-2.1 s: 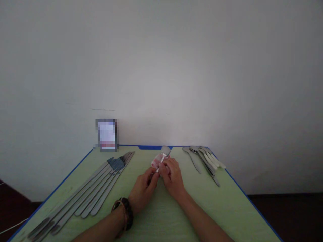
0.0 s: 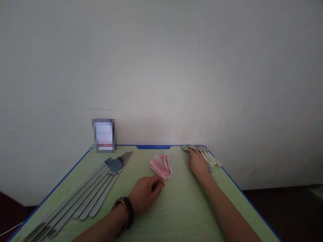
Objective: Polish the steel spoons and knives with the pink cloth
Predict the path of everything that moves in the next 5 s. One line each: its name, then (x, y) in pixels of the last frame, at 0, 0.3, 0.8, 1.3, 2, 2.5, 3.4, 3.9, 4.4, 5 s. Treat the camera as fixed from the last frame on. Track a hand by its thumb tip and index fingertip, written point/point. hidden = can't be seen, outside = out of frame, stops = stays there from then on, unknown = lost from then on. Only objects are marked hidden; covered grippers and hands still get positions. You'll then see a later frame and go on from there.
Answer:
pink striped cloth: (161, 166) (161, 166) (161, 166) (161, 166) (161, 166) (161, 166) (161, 167) (161, 166) (171, 157) (168, 161)
steel table knife: hidden hidden hidden hidden hidden hidden (114, 183) (115, 183) (142, 179) (153, 169)
bunch of steel knives: (88, 192) (88, 192) (88, 192) (88, 192) (99, 193) (85, 188) (87, 186) stops
left hand: (161, 184)/(163, 187) (161, 185)/(163, 187) (161, 185)/(163, 188) (158, 182)/(161, 183) (118, 174)/(114, 162) (114, 172)/(116, 168) unknown
right hand: (193, 155)/(189, 150) (192, 156)/(188, 153) (192, 156)/(189, 156) (173, 153)/(170, 150) (165, 165)/(164, 159) (164, 165)/(164, 159) (164, 165)/(164, 159) (164, 165)/(164, 159) (175, 155)/(175, 147) (172, 155)/(171, 154)

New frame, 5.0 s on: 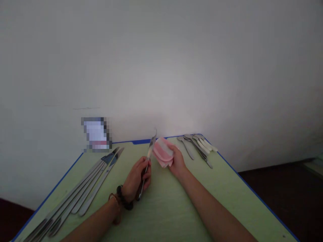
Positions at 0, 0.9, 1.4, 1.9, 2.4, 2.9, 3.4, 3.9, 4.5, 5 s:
pink striped cloth: (163, 152) (157, 148) (157, 148) (155, 150) (162, 147) (154, 148) (161, 147) (154, 148) (152, 150) (151, 151)
steel table knife: (148, 161) (150, 157) (149, 155) (155, 155) (158, 157) (155, 149) (161, 155) (162, 146) (161, 149) (159, 151)
left hand: (150, 159)/(150, 166) (150, 157)/(151, 166) (150, 157)/(145, 158) (154, 159)/(151, 160) (155, 164)/(153, 171) (148, 155)/(148, 160) (159, 169)/(160, 173) (155, 163)/(154, 170) (155, 163)/(156, 172) (155, 162)/(156, 175)
right hand: (167, 146)/(166, 145) (169, 140)/(160, 139) (168, 140)/(159, 140) (157, 146)/(152, 145) (165, 141)/(163, 141) (162, 141)/(155, 142) (163, 142)/(162, 145) (154, 152)/(151, 150) (154, 153)/(151, 159) (154, 152)/(151, 156)

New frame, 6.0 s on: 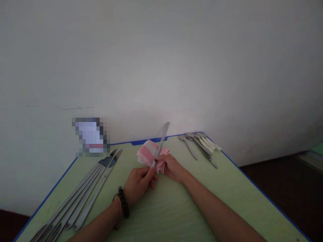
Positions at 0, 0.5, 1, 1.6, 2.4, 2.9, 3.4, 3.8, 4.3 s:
pink striped cloth: (152, 155) (151, 157) (154, 149) (152, 159) (152, 162) (153, 158) (155, 156) (171, 147) (156, 152)
steel table knife: (157, 155) (156, 157) (154, 155) (157, 157) (157, 155) (158, 154) (157, 159) (165, 170) (154, 157)
left hand: (156, 166)/(156, 181) (157, 169)/(159, 184) (156, 167)/(159, 182) (158, 170)/(159, 184) (160, 171)/(159, 185) (159, 170)/(158, 185) (157, 167)/(158, 179) (162, 181)/(155, 199) (153, 163)/(153, 178)
right hand: (156, 154)/(151, 156) (152, 162)/(148, 156) (164, 147)/(160, 152) (156, 156)/(154, 161) (154, 159)/(152, 165) (156, 153)/(154, 158) (157, 151)/(156, 157) (174, 140)/(172, 142) (161, 146)/(159, 152)

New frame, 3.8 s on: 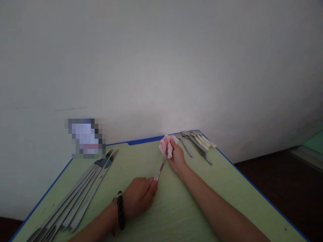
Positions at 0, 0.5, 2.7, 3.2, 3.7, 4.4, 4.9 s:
pink striped cloth: (167, 145) (152, 151) hidden (162, 136) (159, 143) hidden hidden
steel table knife: (161, 168) (150, 155) (156, 158) (158, 154) (154, 161) (154, 156) (156, 151)
left hand: (158, 179)/(151, 196) (149, 161)/(149, 176) (154, 173)/(154, 161) (155, 173)/(154, 161) (153, 171)/(154, 159) (152, 173)/(151, 161) (153, 174)/(154, 164)
right hand: (170, 138)/(168, 141) (156, 144)/(154, 150) unknown

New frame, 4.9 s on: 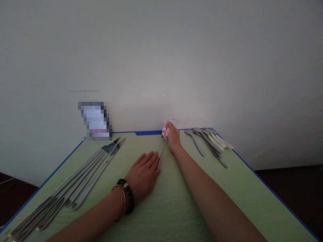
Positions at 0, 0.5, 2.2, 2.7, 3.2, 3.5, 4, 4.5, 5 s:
pink striped cloth: hidden (163, 136) (160, 150) (170, 147) (165, 147) (169, 145) (174, 145) (160, 148) (161, 148)
steel table knife: (165, 145) (164, 142) (162, 151) (166, 161) (164, 154) (166, 154) (168, 159) (161, 152) (165, 158)
left hand: (159, 168)/(161, 158) (159, 166)/(161, 157) (163, 167)/(161, 174) (166, 176)/(160, 189) (164, 165)/(160, 177) (165, 165)/(163, 177) (165, 170)/(161, 180) (164, 162)/(161, 170) (165, 166)/(161, 178)

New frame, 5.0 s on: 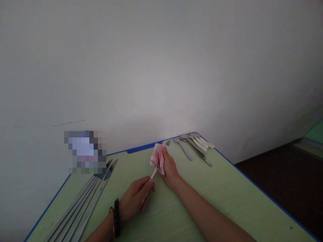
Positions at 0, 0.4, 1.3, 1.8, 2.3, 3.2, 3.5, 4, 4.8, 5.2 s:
pink striped cloth: (150, 163) (151, 163) (150, 163) (161, 158) (153, 161) (144, 166) (158, 157) (153, 161) (158, 156) (155, 157)
steel table knife: (155, 171) (151, 171) (151, 169) (155, 174) (151, 176) (147, 168) (151, 173) (149, 174) (156, 167) (154, 165)
left hand: (155, 179)/(155, 191) (155, 178)/(156, 185) (156, 180)/(154, 189) (157, 185)/(154, 196) (155, 182)/(155, 192) (150, 175)/(152, 187) (156, 185)/(154, 193) (156, 184)/(155, 191) (153, 184)/(160, 178) (151, 196)/(161, 182)

